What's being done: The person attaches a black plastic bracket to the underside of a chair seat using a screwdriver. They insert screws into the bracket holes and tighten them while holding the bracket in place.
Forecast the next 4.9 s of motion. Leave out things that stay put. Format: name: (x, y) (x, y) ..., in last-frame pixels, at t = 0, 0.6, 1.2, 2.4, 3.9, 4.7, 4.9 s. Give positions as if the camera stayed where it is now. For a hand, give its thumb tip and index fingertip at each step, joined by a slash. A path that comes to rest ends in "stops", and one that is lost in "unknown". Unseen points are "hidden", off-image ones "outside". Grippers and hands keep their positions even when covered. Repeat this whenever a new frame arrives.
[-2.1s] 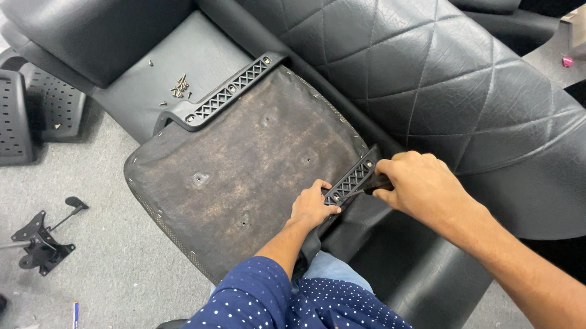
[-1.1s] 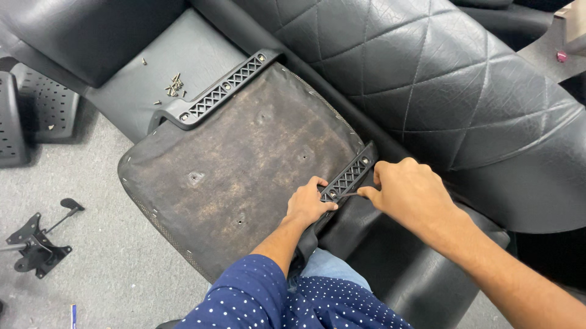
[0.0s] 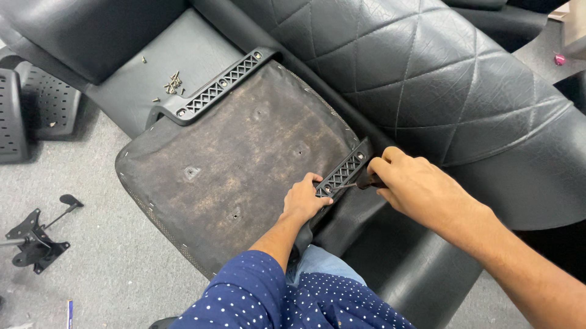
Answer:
black-handled screwdriver: (363, 184) (366, 187) (368, 186) (359, 183) (362, 183) (406, 154) (401, 154)
left hand: (330, 202)/(318, 180) (330, 203)/(319, 181) (331, 203)/(318, 181) (331, 205)/(320, 181) (330, 205)/(317, 182) (357, 173)/(342, 157) (359, 172)/(342, 155)
right hand: (382, 195)/(374, 171) (381, 195)/(378, 170) (378, 199)/(386, 170) (368, 193)/(372, 174) (369, 189)/(380, 168) (417, 155)/(432, 143) (412, 156)/(425, 144)

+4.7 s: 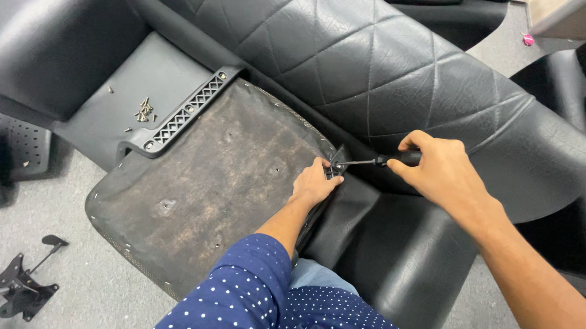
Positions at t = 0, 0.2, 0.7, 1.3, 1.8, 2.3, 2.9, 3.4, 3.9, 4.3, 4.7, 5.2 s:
black-handled screwdriver: (381, 161) (376, 161) (375, 161) (373, 158) (371, 156) (369, 157) (375, 159) (374, 159) (365, 157) (371, 158) (367, 148) (373, 157)
left hand: (340, 180)/(325, 164) (343, 178)/(325, 162) (336, 180)/(325, 162) (336, 188)/(323, 163) stops
right hand: (391, 162)/(405, 147) (387, 163)/(399, 148) (382, 168)/(391, 146) (377, 161)/(393, 149) (374, 158)/(393, 147) (374, 165)/(370, 153) (377, 167)/(378, 154) (374, 161)/(382, 147) (383, 163)/(370, 161) (377, 154)/(393, 145) (374, 154)/(367, 135) (378, 145)/(398, 145)

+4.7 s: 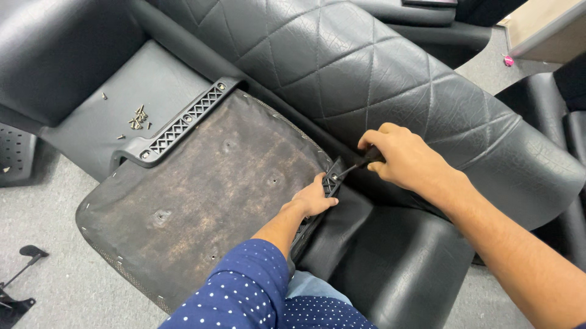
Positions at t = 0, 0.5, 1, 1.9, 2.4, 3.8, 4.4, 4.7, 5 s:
black-handled screwdriver: (363, 161) (369, 169) (371, 165) (368, 164) (370, 165) (369, 164) (367, 166) (366, 166) (370, 171)
right hand: (371, 167)/(364, 148) (374, 158)/(392, 158) (374, 163)/(390, 162) (370, 171)/(377, 153) (372, 163)/(387, 150) (375, 162)/(390, 153) (376, 176)/(371, 158) (367, 165)/(376, 149) (377, 182)/(372, 169)

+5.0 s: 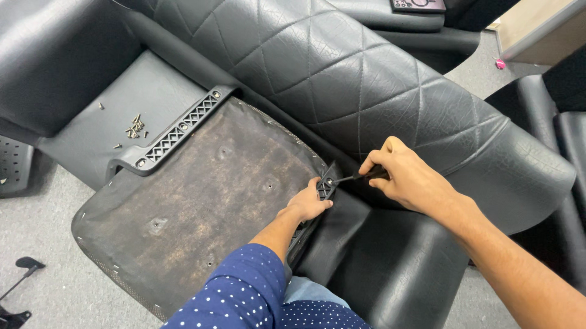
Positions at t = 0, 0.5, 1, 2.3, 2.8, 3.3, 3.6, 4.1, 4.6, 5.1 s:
right hand: (371, 185)/(367, 172) (371, 167)/(386, 152) (372, 176)/(362, 160) (379, 177)/(363, 161) (369, 178)/(363, 164) (365, 171)/(372, 155) (375, 174)/(363, 166) (375, 179)/(372, 167) (372, 167)/(388, 156) (363, 177)/(373, 146)

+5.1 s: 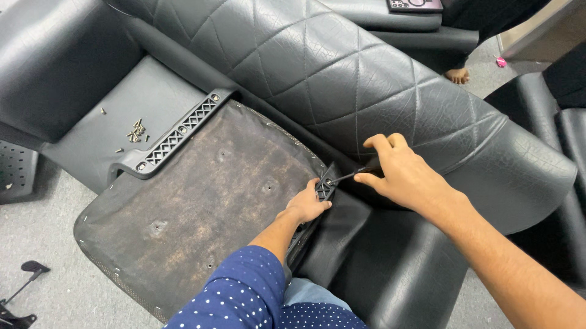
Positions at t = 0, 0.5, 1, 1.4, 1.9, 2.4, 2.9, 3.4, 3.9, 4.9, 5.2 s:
right hand: (361, 177)/(371, 147) (372, 178)/(367, 163) (370, 177)/(373, 159) (367, 161)/(393, 155) (369, 171)/(365, 146) (369, 178)/(367, 153) (370, 172)/(374, 155) (372, 166)/(389, 160) (372, 166)/(399, 165) (374, 172)/(369, 158) (365, 174)/(389, 147)

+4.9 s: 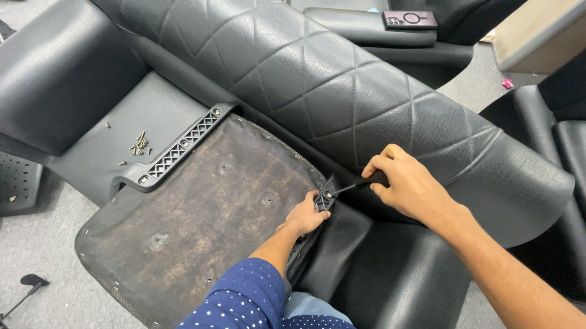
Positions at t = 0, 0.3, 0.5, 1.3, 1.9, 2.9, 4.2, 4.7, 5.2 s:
right hand: (373, 188)/(369, 173) (365, 188)/(388, 162) (371, 180)/(384, 170) (365, 190)/(364, 166) (369, 185)/(373, 169) (364, 181)/(380, 158) (362, 182)/(380, 150) (375, 188)/(363, 169) (376, 190)/(380, 173)

